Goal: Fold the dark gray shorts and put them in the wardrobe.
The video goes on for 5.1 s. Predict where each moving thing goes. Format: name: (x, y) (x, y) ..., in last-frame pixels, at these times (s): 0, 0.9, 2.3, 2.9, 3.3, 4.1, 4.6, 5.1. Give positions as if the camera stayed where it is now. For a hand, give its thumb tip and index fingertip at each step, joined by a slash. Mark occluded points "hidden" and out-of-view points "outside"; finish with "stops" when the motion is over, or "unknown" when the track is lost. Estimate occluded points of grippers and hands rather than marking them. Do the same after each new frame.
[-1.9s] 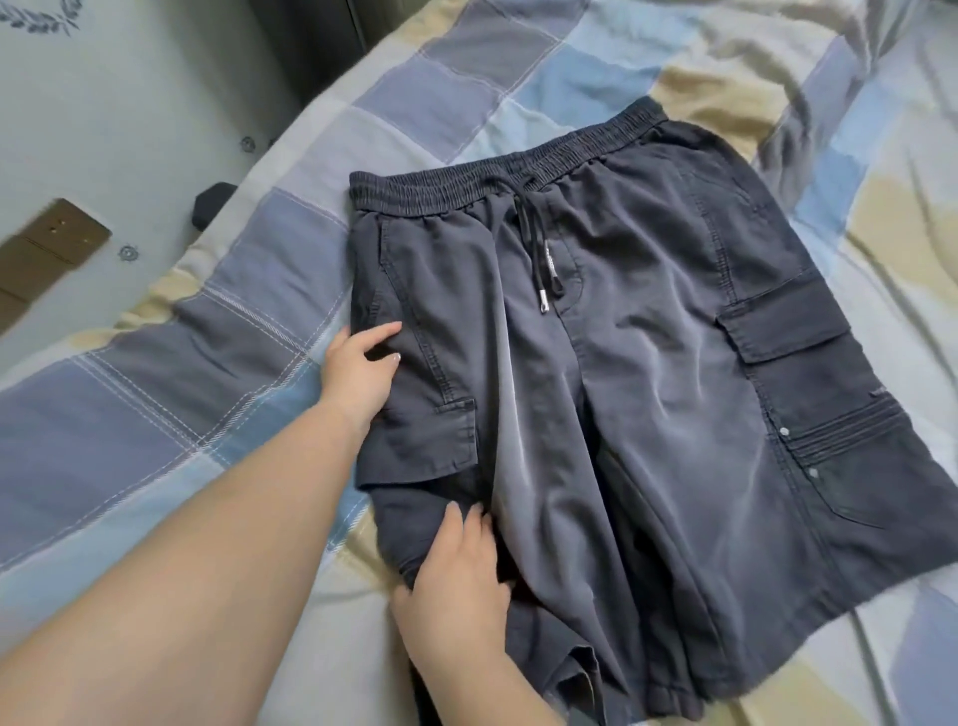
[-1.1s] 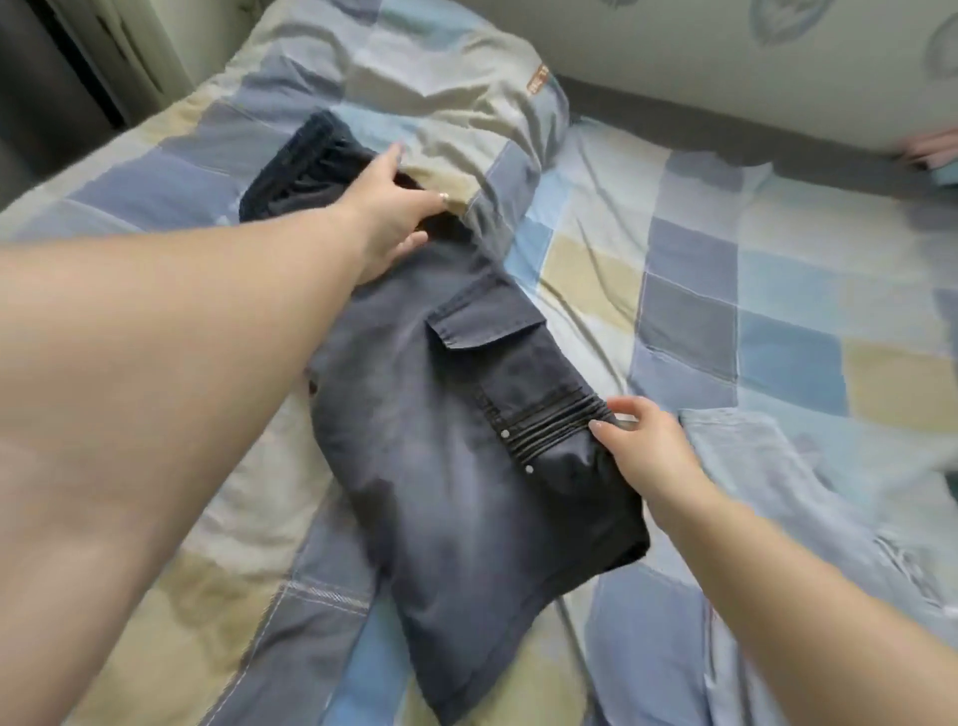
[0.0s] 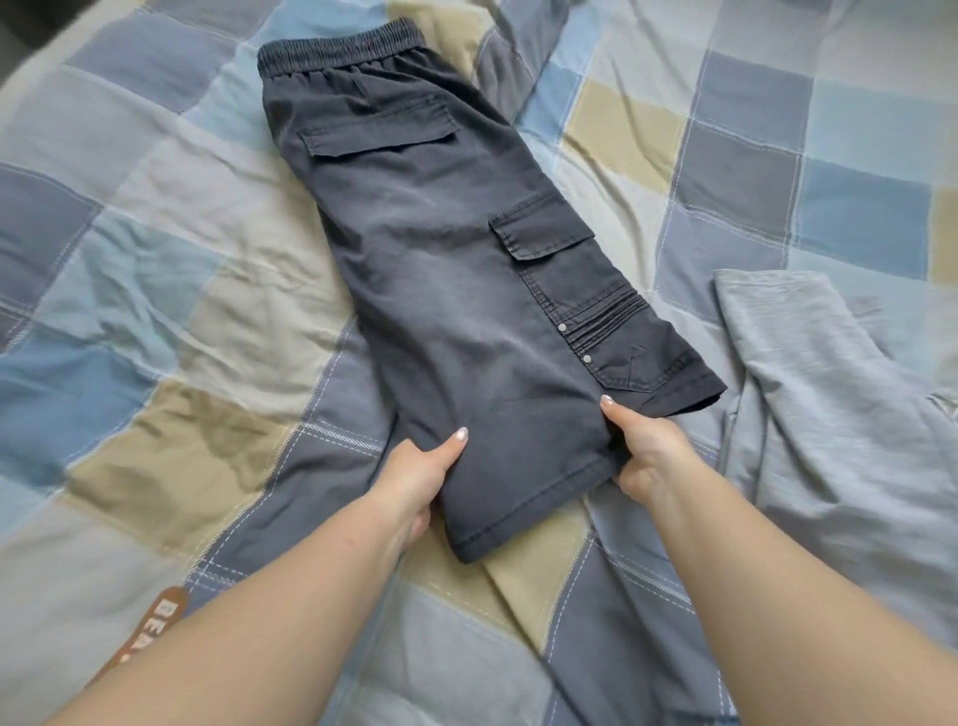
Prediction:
dark gray cargo shorts: (472, 299) (613, 711) (479, 388) (502, 389) (524, 534) hidden hidden hidden
left hand: (468, 430)/(468, 431) outside (392, 424)/(381, 477) (446, 428)/(441, 444) (462, 553)/(427, 521) unknown
right hand: (589, 399)/(593, 402) outside (602, 379)/(612, 375) (618, 399)/(627, 421) (626, 602)/(622, 550) unknown

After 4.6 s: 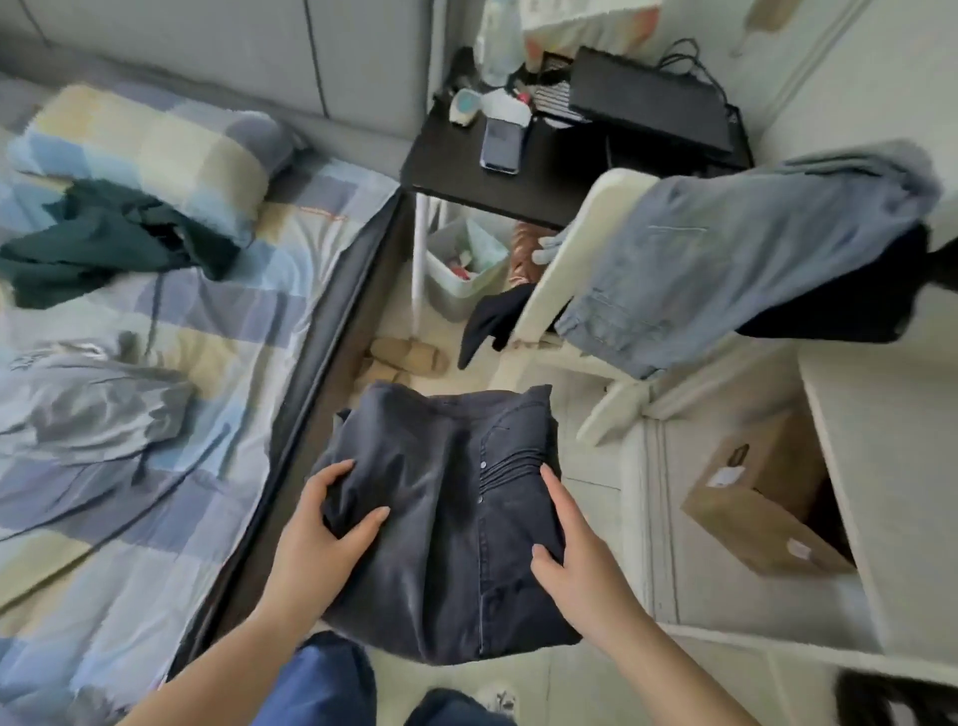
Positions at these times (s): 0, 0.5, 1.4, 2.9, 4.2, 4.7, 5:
dark gray cargo shorts: (446, 521) (853, 673) outside outside outside stops
left hand: (388, 510)/(358, 461) (765, 589)/(751, 526) outside outside outside (955, 435)/outside (799, 399)/(799, 363)
right hand: (531, 542)/(536, 461) outside/(956, 674) outside outside outside outside (846, 400)/(864, 370)

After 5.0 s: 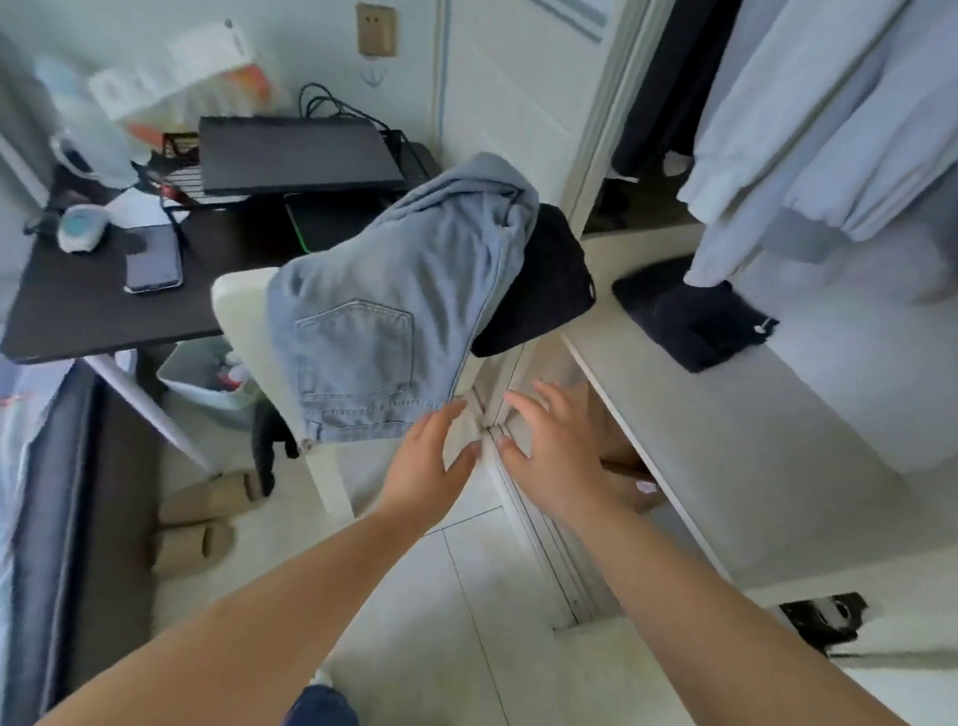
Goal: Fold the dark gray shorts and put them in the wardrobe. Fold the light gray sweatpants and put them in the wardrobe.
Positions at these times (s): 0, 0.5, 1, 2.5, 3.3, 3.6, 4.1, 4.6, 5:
left hand: (474, 438)/(464, 397) outside outside outside unknown
right hand: (498, 429)/(507, 385) outside outside outside outside outside outside unknown

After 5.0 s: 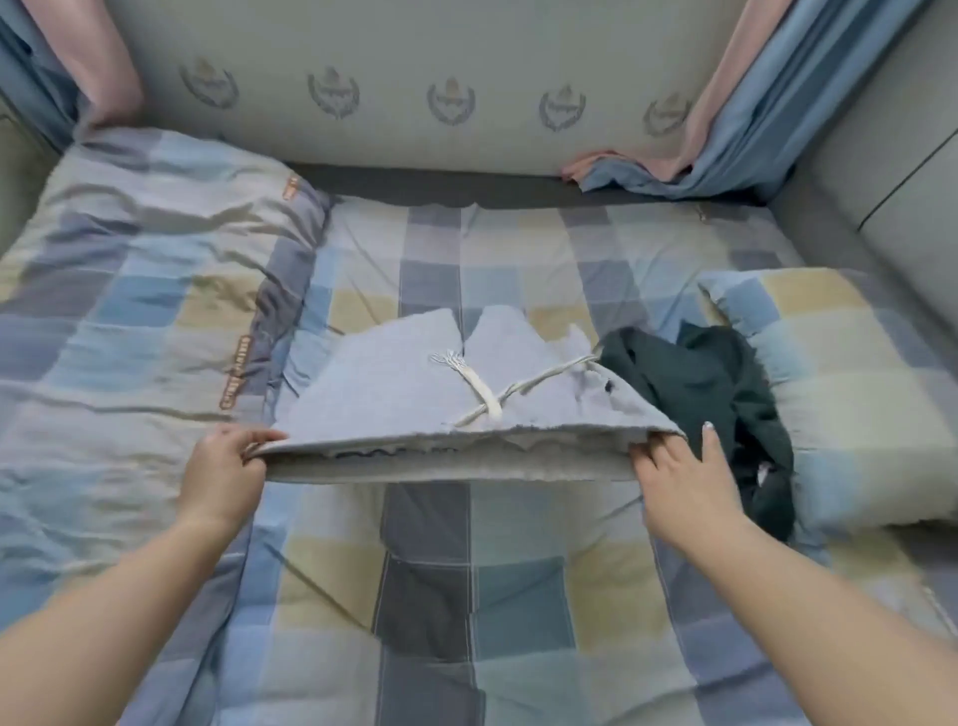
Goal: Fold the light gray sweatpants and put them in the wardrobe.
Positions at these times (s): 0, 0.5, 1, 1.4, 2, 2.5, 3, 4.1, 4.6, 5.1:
light gray drawstring sweat shorts: (472, 392) (458, 544) (455, 562) (453, 561) (468, 557) (542, 576) (567, 610) (519, 688) (535, 606) (525, 595)
left hand: (247, 466)/(277, 436) outside (309, 716)/(307, 689) (300, 597)/(302, 564) (346, 504)/(346, 476) (561, 491)/(557, 445) (596, 559)/(585, 511) outside (474, 555)/(481, 562) (484, 535)/(469, 543)
right hand: (653, 485)/(635, 435) outside/(597, 723) outside outside/(288, 685) (346, 694)/(358, 648) (556, 670)/(566, 645) outside/(608, 706) outside (607, 595)/(605, 593) (577, 568)/(587, 571)

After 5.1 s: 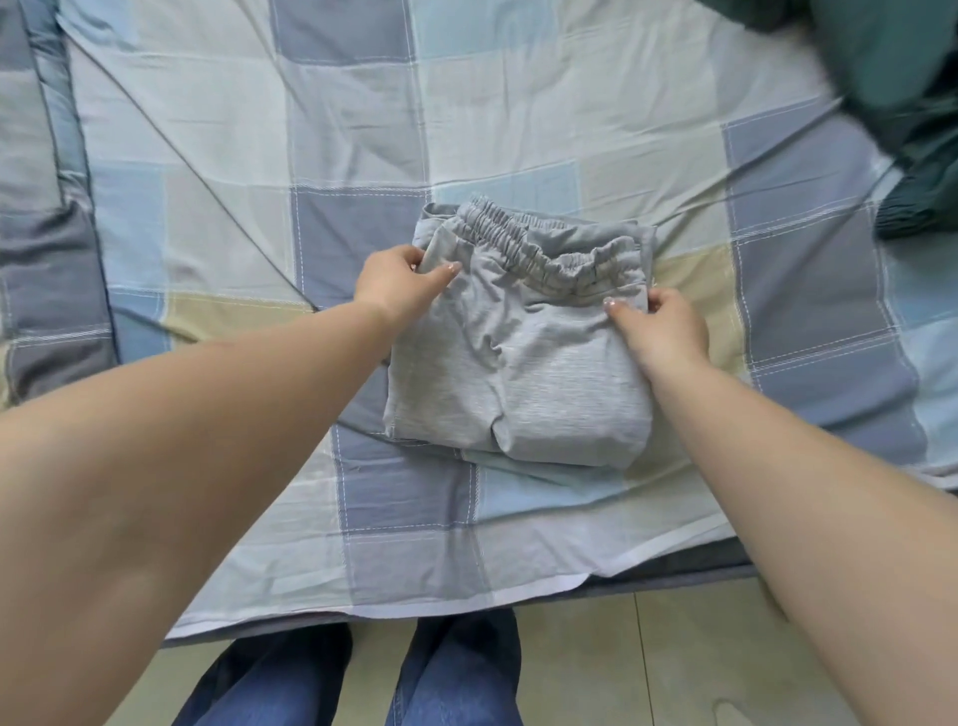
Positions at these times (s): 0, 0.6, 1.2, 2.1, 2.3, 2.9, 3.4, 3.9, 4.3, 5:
light gray drawstring sweat shorts: (524, 341) (527, 318) (535, 311) (538, 321) (540, 318) (542, 323) (536, 473) outside hidden hidden
left hand: (453, 262)/(433, 278) (503, 321)/(515, 288) (425, 386)/(402, 349) (515, 393)/(510, 323) (528, 392)/(519, 321) (490, 359)/(456, 271) (483, 477)/(487, 412) outside unknown
right hand: (607, 296)/(623, 300) (551, 304)/(544, 288) (591, 404)/(622, 365) (523, 385)/(526, 322) (533, 380)/(543, 320) (556, 391)/(594, 307) (571, 516)/(586, 456) outside unknown

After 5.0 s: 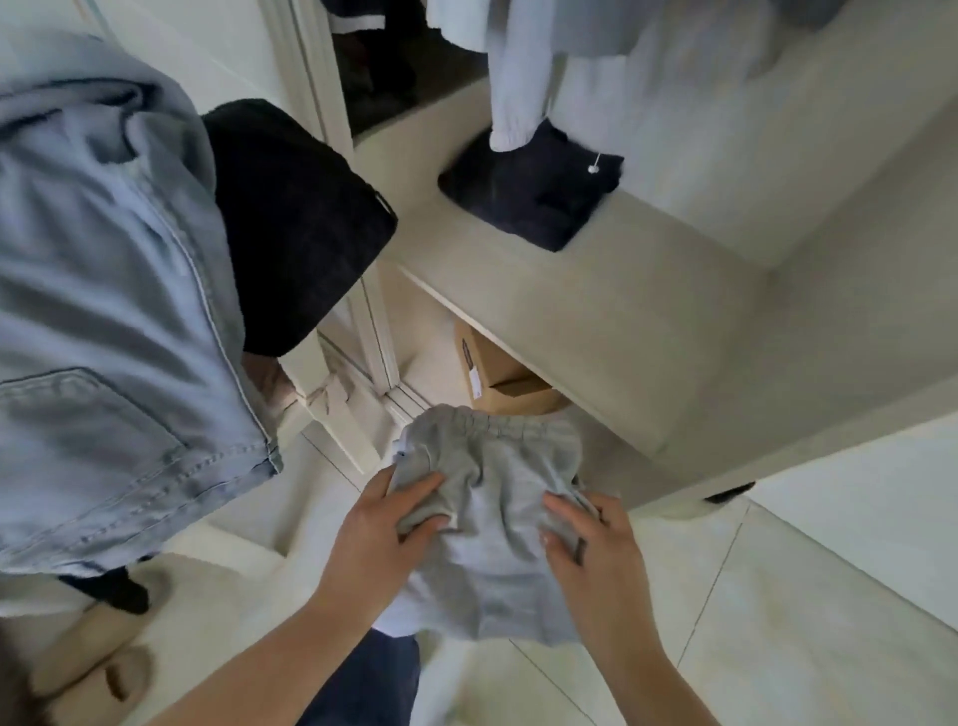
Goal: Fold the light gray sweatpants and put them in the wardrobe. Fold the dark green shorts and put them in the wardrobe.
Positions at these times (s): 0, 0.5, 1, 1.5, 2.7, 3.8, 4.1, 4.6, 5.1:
light gray drawstring sweat shorts: (486, 524) (547, 296) (543, 195) (533, 175) (531, 179) hidden hidden hidden hidden
left hand: (442, 522)/(444, 474) (506, 300)/(518, 267) (514, 163)/(514, 146) (504, 157)/(506, 135) (494, 254)/(491, 236) outside unknown
right hand: (542, 532)/(538, 496) (575, 321)/(579, 290) (586, 180)/(593, 157) (557, 191)/(561, 198) (523, 263)/(544, 231) outside unknown

